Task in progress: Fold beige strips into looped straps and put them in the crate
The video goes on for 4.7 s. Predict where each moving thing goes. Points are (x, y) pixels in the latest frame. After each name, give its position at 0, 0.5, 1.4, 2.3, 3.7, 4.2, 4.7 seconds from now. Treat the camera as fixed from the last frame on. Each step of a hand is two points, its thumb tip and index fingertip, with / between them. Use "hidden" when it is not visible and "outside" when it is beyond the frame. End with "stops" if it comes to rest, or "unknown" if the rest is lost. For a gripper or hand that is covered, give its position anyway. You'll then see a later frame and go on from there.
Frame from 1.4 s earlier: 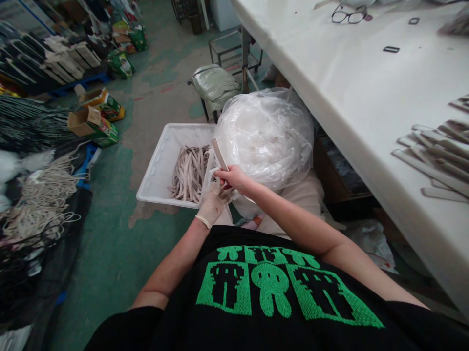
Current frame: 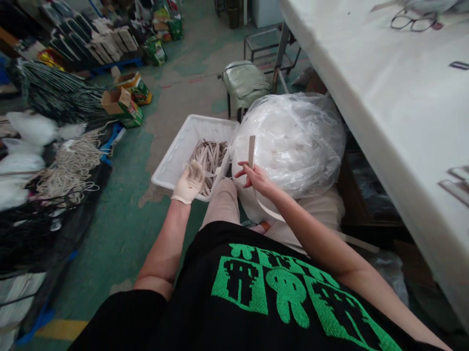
beige strip: (251, 161) (241, 198) (236, 190) (237, 186) (247, 201) (257, 215) (254, 207)
clear plastic sleeve: (220, 174) (222, 162) (214, 182) (219, 182) hidden (243, 197) (243, 201)
left hand: (189, 168)/(193, 162) (213, 172)/(217, 169) (223, 181)/(227, 179) (228, 179)/(231, 178) unknown
right hand: (242, 165)/(238, 165) (237, 207)/(236, 219) (244, 195)/(237, 183) (247, 187)/(241, 173) (268, 210)/(254, 214) (279, 238)/(262, 244) (261, 210)/(256, 216)

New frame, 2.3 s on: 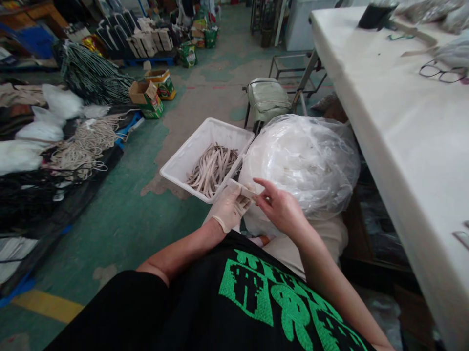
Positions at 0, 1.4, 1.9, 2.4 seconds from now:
beige strip: (248, 193) (261, 208) (265, 225) (261, 216)
clear plastic sleeve: (230, 185) hidden (254, 205) (252, 209)
right hand: (258, 196)/(254, 181) (280, 222)/(266, 223) (289, 251)/(271, 254) (270, 221)/(263, 225)

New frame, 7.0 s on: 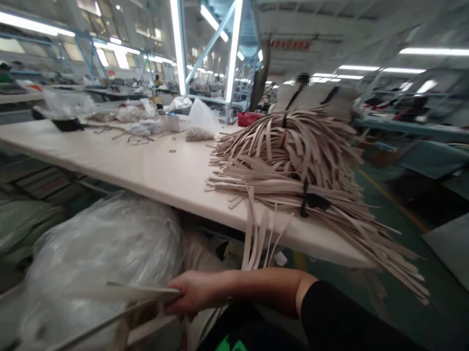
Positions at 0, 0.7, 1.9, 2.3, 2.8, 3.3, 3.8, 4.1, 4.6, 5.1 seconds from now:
bunch of beige strips: (172, 295) (195, 273) (207, 275) (205, 276) (200, 274) (154, 282) (143, 288) (144, 289) (158, 276) (153, 287)
clear plastic sleeve: hidden hidden hidden hidden hidden (129, 329) (103, 315) (101, 298) (126, 311) (135, 331)
left hand: (164, 261)/(170, 251) (165, 301)/(183, 289) (103, 290)/(116, 275) (97, 293)/(112, 278) (103, 305)/(114, 291) (123, 349)/(140, 327) (101, 337)/(113, 316) (99, 280)/(107, 267) (116, 313)/(115, 303) (134, 328)/(141, 320)
right hand: (174, 316)/(176, 314) (195, 295)/(200, 296) (195, 275)/(196, 286) (194, 278)/(196, 289) (187, 275)/(187, 281) (147, 302)/(135, 308) (137, 308)/(133, 310) (133, 306)/(132, 312) (143, 281)/(142, 287) (134, 301)/(136, 303)

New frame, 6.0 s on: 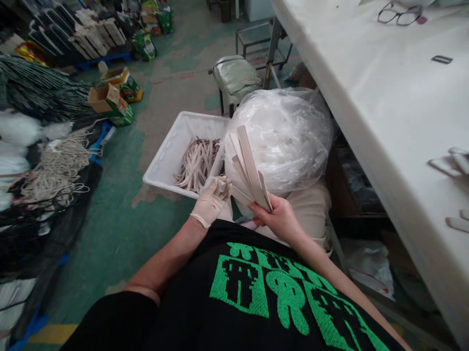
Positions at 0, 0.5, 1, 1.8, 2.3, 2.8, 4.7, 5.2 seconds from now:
bunch of beige strips: (258, 190) (244, 186) (259, 187) (263, 186) (252, 184) (257, 187) hidden (278, 166)
clear plastic sleeve: (224, 185) (214, 187) (202, 182) (208, 186) (211, 184) (212, 186) (244, 234) (258, 218)
beige strip: (242, 196) (235, 198) (228, 191) (238, 195) (232, 192) (238, 197) (244, 234) (262, 209)
left hand: (215, 180)/(221, 178) (230, 186)/(229, 185) (226, 184)/(228, 184) (224, 183)/(228, 182) (233, 188)/(238, 186) (228, 185)/(232, 184) (234, 176)/(238, 171) (270, 203)/(270, 192)
right hand: (249, 205)/(254, 210) (242, 202)/(243, 204) (251, 200)/(246, 195) (250, 200)/(246, 196) (251, 200)/(248, 197) (252, 203)/(249, 201) unknown

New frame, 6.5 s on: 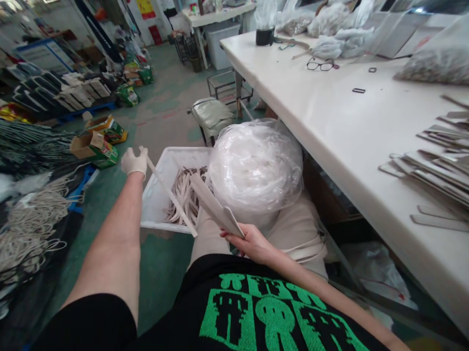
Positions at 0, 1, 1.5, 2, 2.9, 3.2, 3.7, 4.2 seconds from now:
bunch of beige strips: (229, 220) (294, 214) (245, 204) (278, 209) (273, 217) (279, 214) (346, 274) (331, 267)
clear plastic sleeve: hidden hidden (234, 208) (237, 211) (256, 223) (259, 220) (251, 208) (255, 211)
left hand: (149, 150)/(141, 153) (230, 181)/(233, 183) (233, 213)/(242, 209) (216, 211)/(224, 210) (269, 244)/(279, 255) (269, 239)/(278, 245) (261, 213)/(267, 220) (270, 215)/(271, 222)
right hand: (225, 237)/(222, 238) (284, 216)/(276, 219) (241, 219)/(240, 208) (262, 220)/(258, 209) (268, 232)/(260, 231) (273, 228)/(267, 228) (332, 282)/(327, 299) (319, 276)/(315, 291)

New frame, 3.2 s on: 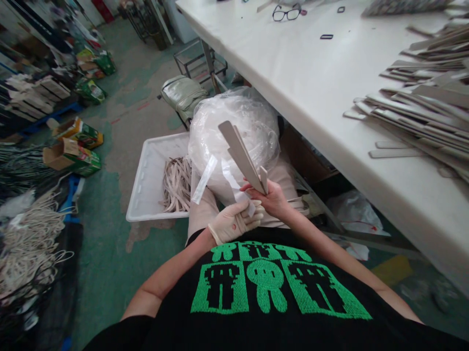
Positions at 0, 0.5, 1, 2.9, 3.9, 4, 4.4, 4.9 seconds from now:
bunch of beige strips: (253, 175) (312, 213) (303, 211) (207, 207) (184, 209) (186, 207) (191, 204) (209, 192)
clear plastic sleeve: (236, 185) (229, 178) (232, 178) (48, 262) (157, 222) (160, 221) (170, 217) (189, 212)
beige strip: hidden (278, 206) (276, 204) (126, 232) (168, 219) (172, 216) (180, 213) (194, 199)
left hand: (248, 200)/(256, 203) (239, 180)/(245, 184) (245, 179)/(249, 186) (91, 239)/(96, 222) (174, 219)/(181, 220) unknown
right hand: (247, 189)/(245, 191) (300, 220)/(299, 237) (292, 220)/(292, 234) (212, 222)/(221, 231) (192, 218)/(202, 226) (194, 217)/(204, 225) (196, 213)/(205, 221) (204, 201)/(213, 208)

